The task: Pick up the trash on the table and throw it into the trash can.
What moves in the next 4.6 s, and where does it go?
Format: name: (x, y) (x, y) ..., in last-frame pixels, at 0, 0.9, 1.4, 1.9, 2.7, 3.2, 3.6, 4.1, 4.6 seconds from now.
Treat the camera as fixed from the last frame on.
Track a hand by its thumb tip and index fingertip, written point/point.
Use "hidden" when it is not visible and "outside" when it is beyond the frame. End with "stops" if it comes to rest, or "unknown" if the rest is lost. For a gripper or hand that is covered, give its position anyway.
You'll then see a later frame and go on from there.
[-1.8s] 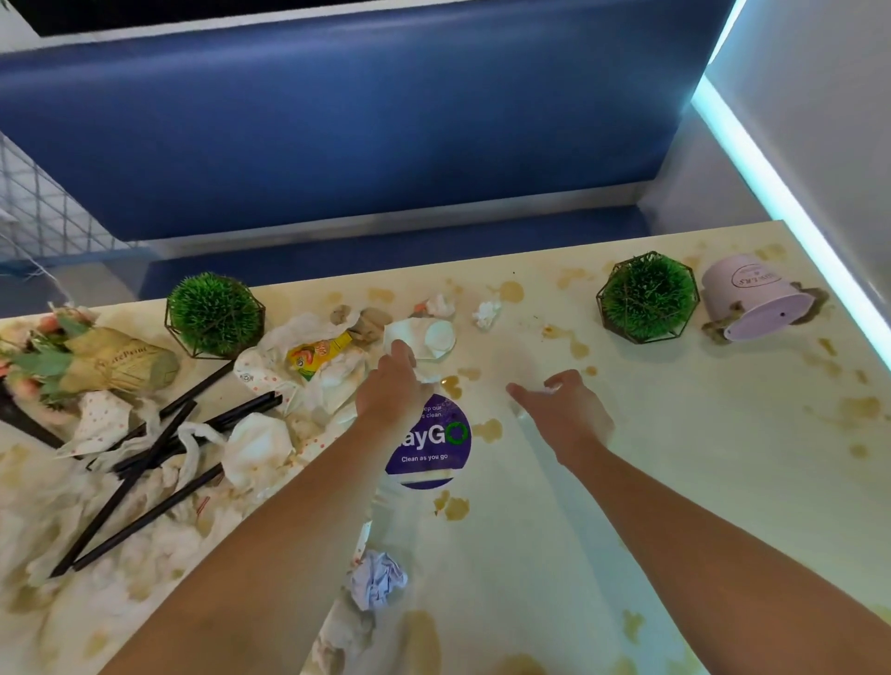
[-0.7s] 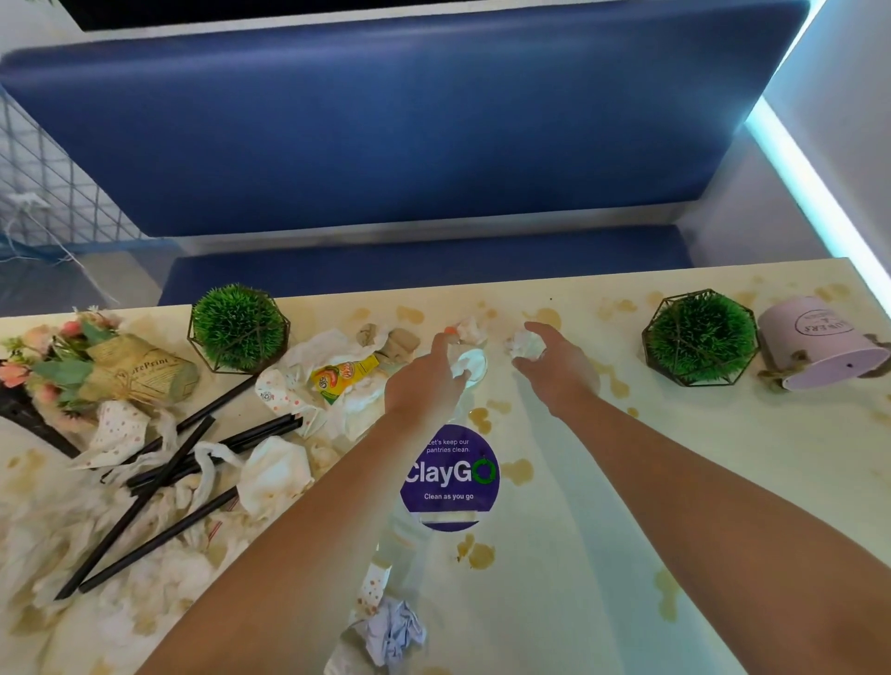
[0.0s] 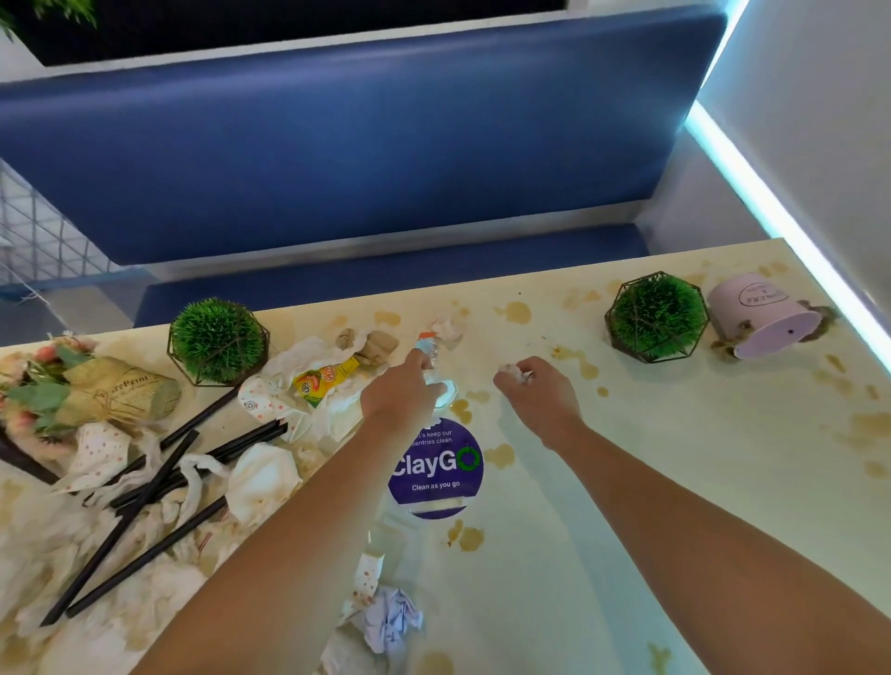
crushed white paper cup: (440, 392) (798, 501) outside outside outside outside stops
small white tissue wad: (514, 373) outside outside hidden hidden hidden hidden hidden hidden
left hand: (438, 377)/(424, 363) outside/(880, 532) outside outside outside outside outside outside (818, 593)/(787, 536)
right hand: (501, 372)/(510, 375) outside outside outside outside outside outside outside (853, 634)/(854, 566)

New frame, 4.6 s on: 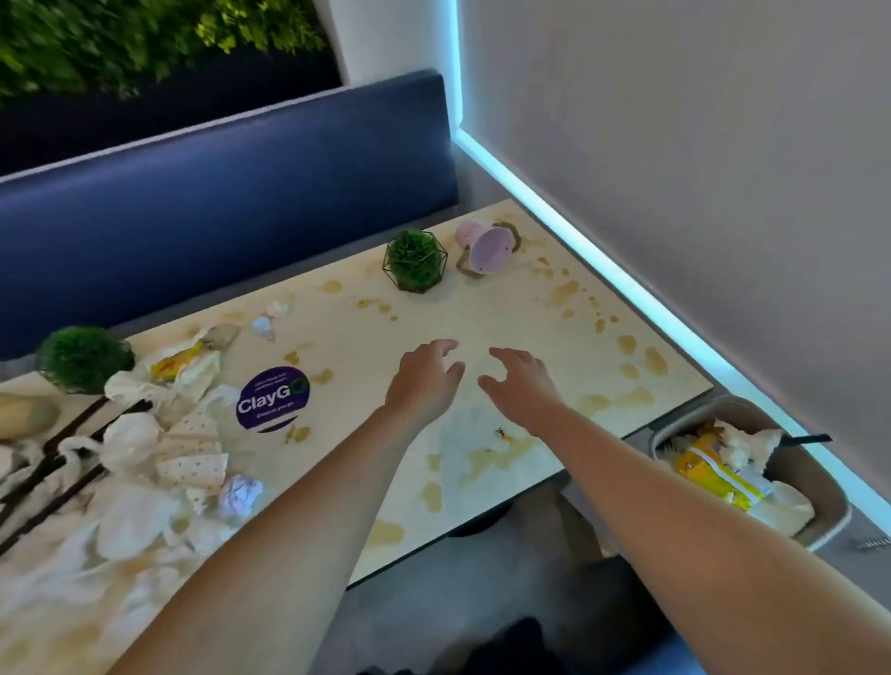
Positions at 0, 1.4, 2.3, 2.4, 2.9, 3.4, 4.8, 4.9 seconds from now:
crumpled lavender paper ball: (239, 495) (243, 498) (235, 479) (242, 473) (372, 420) (573, 419) (727, 460) (731, 466)
flattened white paper cup: (135, 518) (108, 524) (62, 497) (74, 488) (250, 410) (486, 377) (687, 405) (693, 408)
flattened polka-dot paper cup: (194, 470) (194, 470) (166, 489) (178, 499) (310, 421) (536, 402) (766, 419) (766, 419)
left hand: (459, 357)/(453, 340) (150, 538)/(126, 481) (144, 499)/(76, 456) (148, 486)/(86, 448) (246, 404)/(248, 366) (488, 373)/(471, 343) (679, 397)/(668, 370) (687, 401)/(674, 371)
right hand: (483, 373)/(492, 344) (224, 515)/(220, 489) (197, 488)/(198, 489) (203, 479)/(208, 486) (340, 423)/(346, 420) (555, 408)/(557, 410) (728, 450)/(761, 442) (736, 443)/(768, 440)

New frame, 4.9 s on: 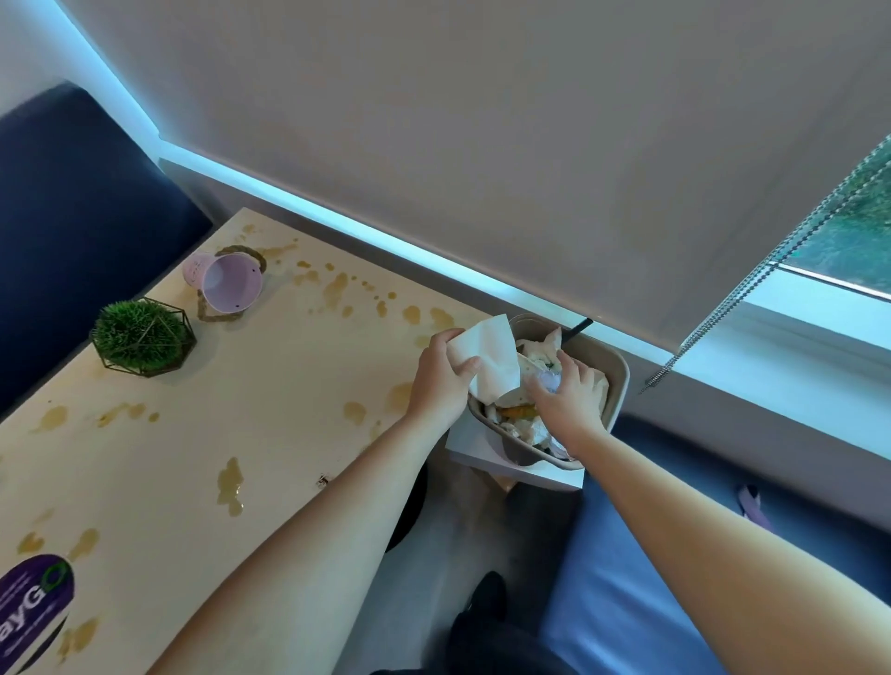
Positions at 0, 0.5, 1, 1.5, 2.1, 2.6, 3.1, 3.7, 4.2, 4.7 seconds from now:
flattened white paper cup: (487, 356) (492, 360) (515, 396) (512, 407) (515, 421) (515, 417) (536, 390) (536, 390) hidden hidden
left hand: (477, 354)/(459, 329) (480, 364)/(460, 337) (485, 396)/(478, 401) (492, 418)/(467, 404) (490, 418)/(475, 402) (488, 410)/(471, 410) (406, 391)/(408, 381) (106, 555)/(106, 527) outside outside
right hand: (532, 370)/(559, 349) (504, 364)/(508, 367) (533, 380)/(563, 348) (531, 413)/(517, 375) (533, 424)/(518, 390) (534, 414)/(515, 389) (445, 396)/(439, 381) (141, 546)/(146, 501) outside outside

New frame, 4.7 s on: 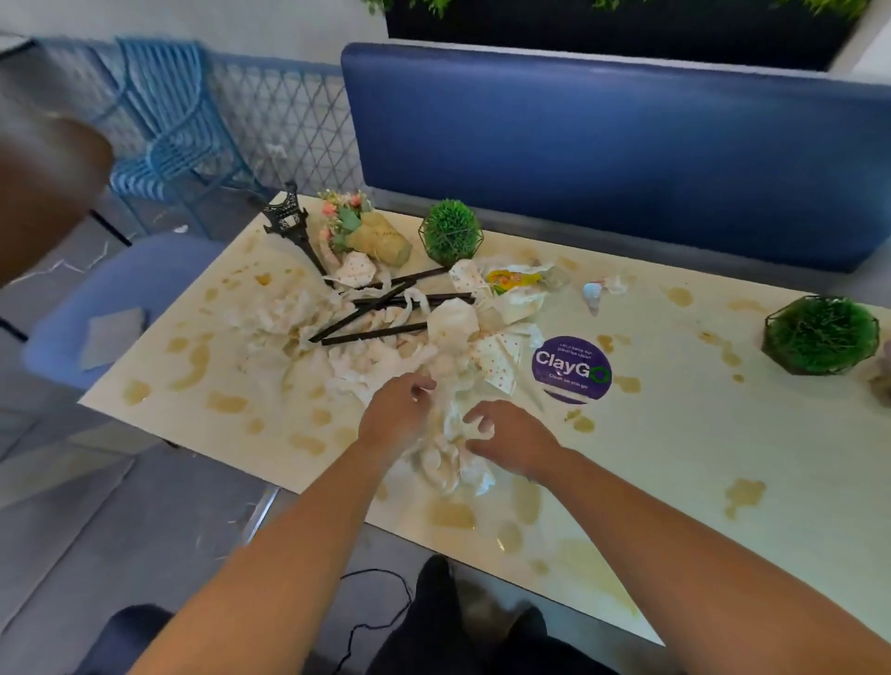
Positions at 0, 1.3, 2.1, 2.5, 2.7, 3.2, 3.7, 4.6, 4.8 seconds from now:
crumpled white napkin: (448, 452) (432, 377) (431, 374) (455, 345) (464, 331) (452, 334) (433, 345) (431, 339) (445, 334)
left hand: (422, 388)/(435, 383) (410, 366)/(406, 373) (396, 356)/(413, 356) (432, 312)/(438, 327) (440, 289)/(459, 315) (453, 297)/(466, 318) (436, 305)/(439, 322) (438, 343)/(442, 329) (455, 333)/(454, 329)
right hand: (464, 441)/(465, 419) (435, 405)/(450, 359) (441, 375)/(449, 369) (478, 320)/(484, 323) (481, 302)/(476, 298) (445, 316)/(450, 311) (434, 328)/(433, 322) (472, 331)/(467, 331) (488, 302)/(479, 297)

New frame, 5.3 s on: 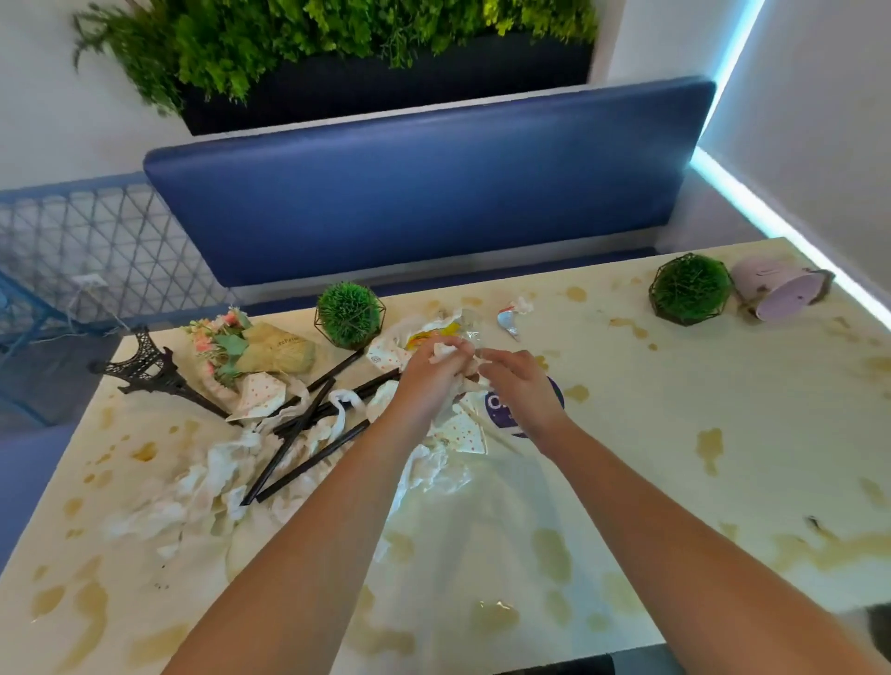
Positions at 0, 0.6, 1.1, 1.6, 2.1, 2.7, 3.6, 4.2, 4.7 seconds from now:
crumpled white napkin: (447, 353) (692, 391) outside outside outside outside outside outside outside
left hand: (477, 341)/(468, 343) (726, 383)/(725, 393) outside outside outside outside outside outside outside
right hand: (483, 364)/(469, 354) (755, 376)/(758, 382) outside outside outside outside outside outside outside

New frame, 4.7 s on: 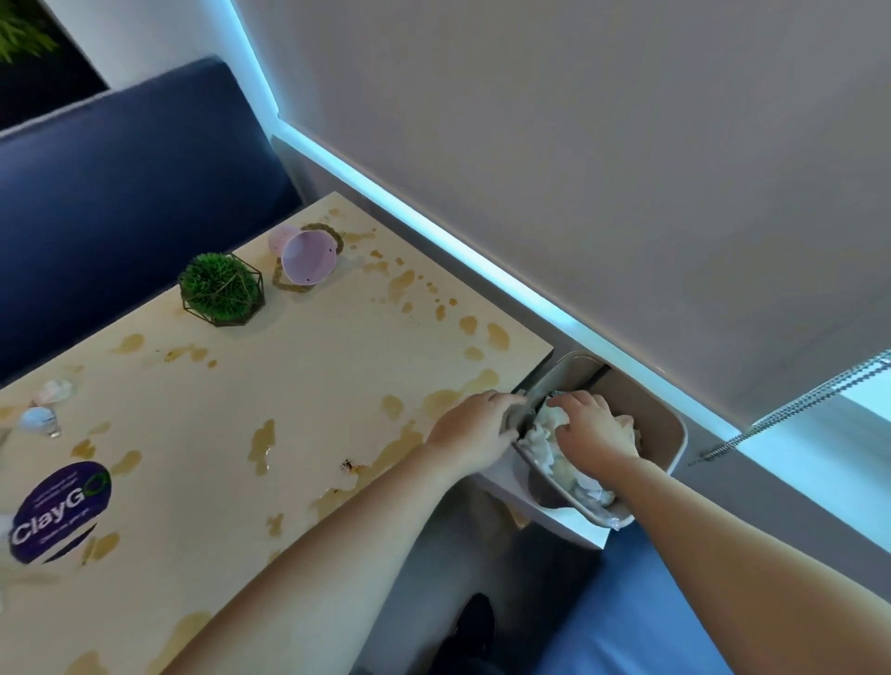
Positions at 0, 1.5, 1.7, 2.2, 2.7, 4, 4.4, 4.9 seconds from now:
small blue and orange wrapper: (40, 420) (40, 420) (40, 420) (40, 420) (40, 420) (33, 418) (53, 414) (64, 405)
left hand: (516, 425)/(523, 391) outside outside outside outside outside outside outside
right hand: (568, 421)/(548, 395) outside outside (8, 572)/(13, 562) outside outside/(37, 412) (11, 429)/(39, 377) (29, 406)/(56, 402)

